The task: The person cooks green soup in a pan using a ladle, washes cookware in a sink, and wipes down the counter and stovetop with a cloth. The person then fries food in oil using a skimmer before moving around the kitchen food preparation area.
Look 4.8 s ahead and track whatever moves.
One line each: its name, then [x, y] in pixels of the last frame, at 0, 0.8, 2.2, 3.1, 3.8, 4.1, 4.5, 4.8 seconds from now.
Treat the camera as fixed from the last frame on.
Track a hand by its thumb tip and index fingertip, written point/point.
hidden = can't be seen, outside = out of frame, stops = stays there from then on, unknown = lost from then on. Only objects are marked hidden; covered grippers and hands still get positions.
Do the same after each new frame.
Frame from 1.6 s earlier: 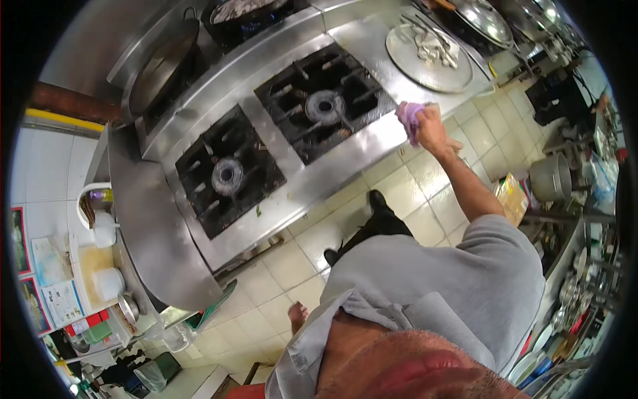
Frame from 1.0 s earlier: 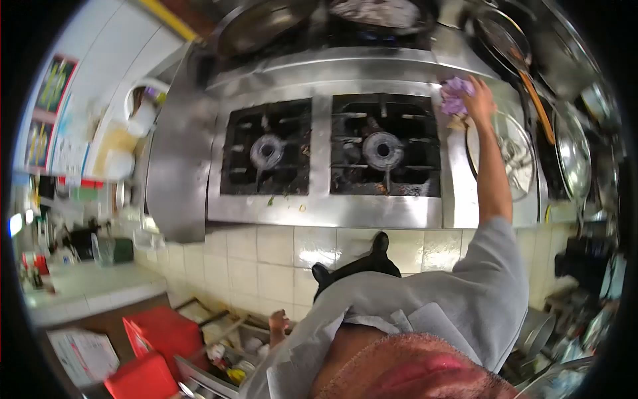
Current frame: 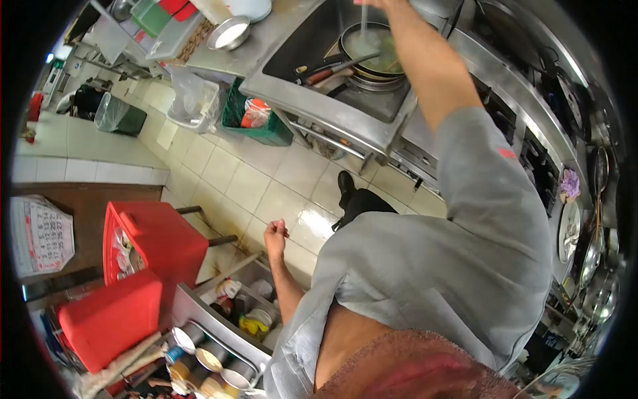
all-metal fine mesh skimmer: [601, 176] [601, 176] [601, 176] [601, 176] [607, 184] [594, 133] [588, 104] [573, 105]

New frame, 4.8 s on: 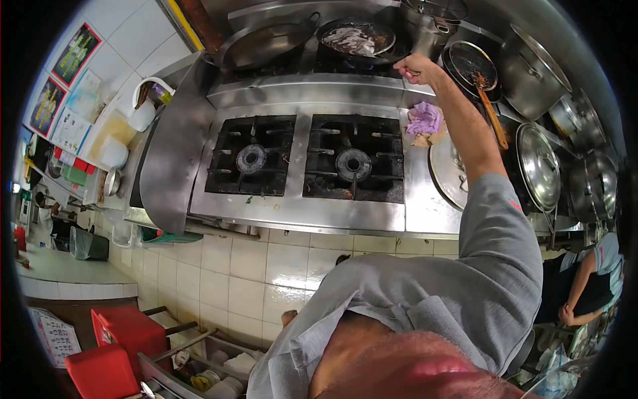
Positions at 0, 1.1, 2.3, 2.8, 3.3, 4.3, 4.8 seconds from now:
all-metal fine mesh skimmer: [365, 40] [391, 29] [393, 21] [359, 39] [361, 36] [366, 41] [376, 27]
left hand: [298, 306]/[298, 309] [291, 294]/[291, 297] [292, 287]/[294, 287] [293, 281]/[295, 281] [292, 272]/[293, 272] unknown
right hand: [396, 64]/[402, 67] [414, 71]/[418, 76] [425, 68]/[426, 65] [394, 65]/[404, 68] [398, 77]/[402, 80] [385, 71]/[391, 75] [398, 83]/[399, 83]

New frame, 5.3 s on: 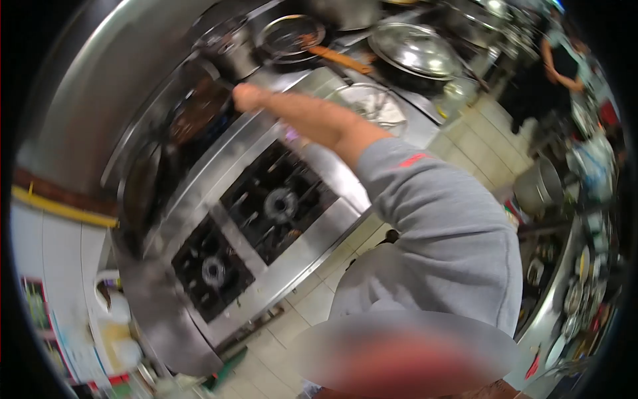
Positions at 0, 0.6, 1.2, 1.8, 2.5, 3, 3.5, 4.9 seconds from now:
all-metal fine mesh skimmer: [204, 83] [180, 124] [189, 82] [186, 119] [206, 97] [213, 76] [202, 66] [188, 131]
wooden-handled wire skimmer: [310, 47] [310, 47] [310, 47] [310, 47] [310, 47] [310, 45] [301, 52] [245, 287]
right hand: [242, 105]/[246, 104] [225, 117]/[232, 113] [243, 85]/[238, 78] [226, 111]/[232, 110] [241, 106]/[245, 104] [244, 85]/[248, 85] [229, 85]/[231, 87] [220, 133]/[228, 131]

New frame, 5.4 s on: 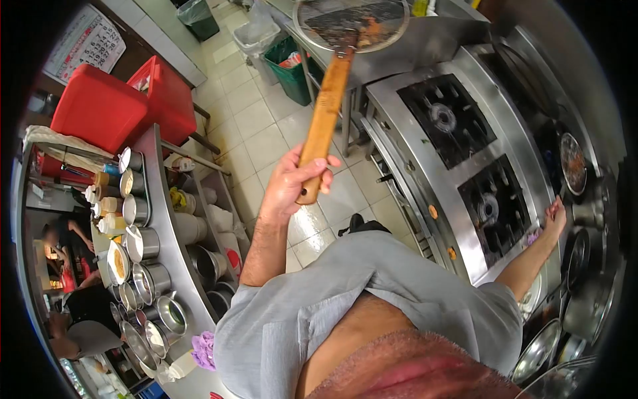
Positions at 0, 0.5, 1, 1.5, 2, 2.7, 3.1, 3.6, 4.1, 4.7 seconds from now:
all-metal fine mesh skimmer: [572, 165] [561, 105] outside outside [278, 38] [255, 19] outside [537, 157] [581, 321] [565, 351]
wooden-handled wire skimmer: [344, 48] [239, 52] [270, 52] [254, 53] [222, 87] [207, 73] outside [506, 197] [570, 276] [572, 268]
left hand: [325, 157]/[327, 147] [247, 87]/[245, 85] [253, 79]/[254, 67] [226, 94]/[229, 80] [212, 123]/[210, 113] [209, 107]/[205, 102] [233, 52]/[235, 50] [423, 212]/[428, 209] [548, 287]/[547, 286] [572, 290]/[562, 294]
right hand: [559, 196]/[558, 192] [557, 158]/[553, 156] outside [246, 10]/[247, 12] [289, 66]/[288, 55] [270, 53]/[272, 47] [268, 24]/[274, 15] [442, 240]/[452, 229] [514, 341]/[518, 339] [511, 369]/[514, 366]

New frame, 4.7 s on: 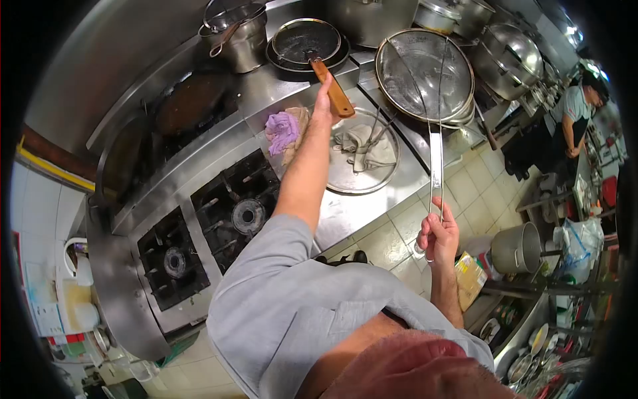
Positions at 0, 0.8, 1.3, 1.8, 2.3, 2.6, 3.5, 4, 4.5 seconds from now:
all-metal fine mesh skimmer: [425, 77] [430, 109] [228, 114] [156, 111] [166, 116] [165, 116] [161, 107] [170, 87] [180, 149]
wooden-handled wire skimmer: [315, 60] [340, 156] [150, 217] [107, 145] [132, 139] [137, 136] [117, 161] [117, 179] [216, 201]
black frying pan: [307, 50] [296, 116] [153, 170] [122, 117] [136, 105] [137, 97] [134, 137] [127, 162] [175, 176]
left hand: [330, 73]/[342, 83] [327, 185]/[331, 182] [194, 256]/[199, 246] [148, 171]/[147, 168] [171, 169]/[162, 168] [182, 172]/[169, 172] [146, 164]/[150, 165] [137, 207]/[146, 207] [232, 243]/[233, 242]
right hand: [432, 212]/[432, 196] [465, 182]/[458, 171] [315, 146]/[306, 140] [201, 132]/[200, 129] [189, 141]/[189, 143] [189, 144]/[189, 145] [188, 138]/[189, 138] [196, 119]/[196, 120] [261, 175]/[264, 178]

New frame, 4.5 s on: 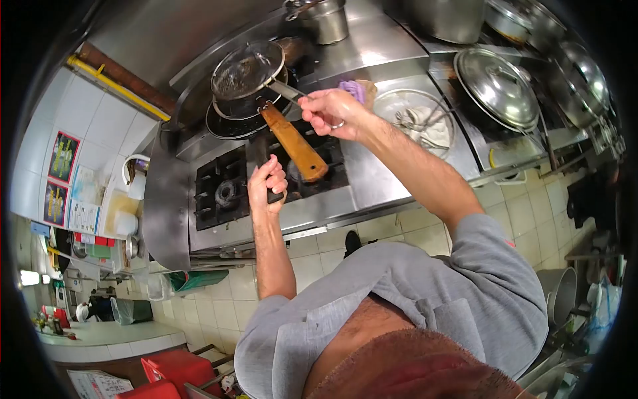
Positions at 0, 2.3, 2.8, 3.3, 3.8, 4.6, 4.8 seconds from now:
all-metal fine mesh skimmer: [248, 71] hidden hidden hidden [383, 21] stops
wooden-handled wire skimmer: [264, 108] hidden hidden hidden [398, 41] stops
black frying pan: [244, 108] hidden hidden hidden hidden [381, 19] [381, 19]

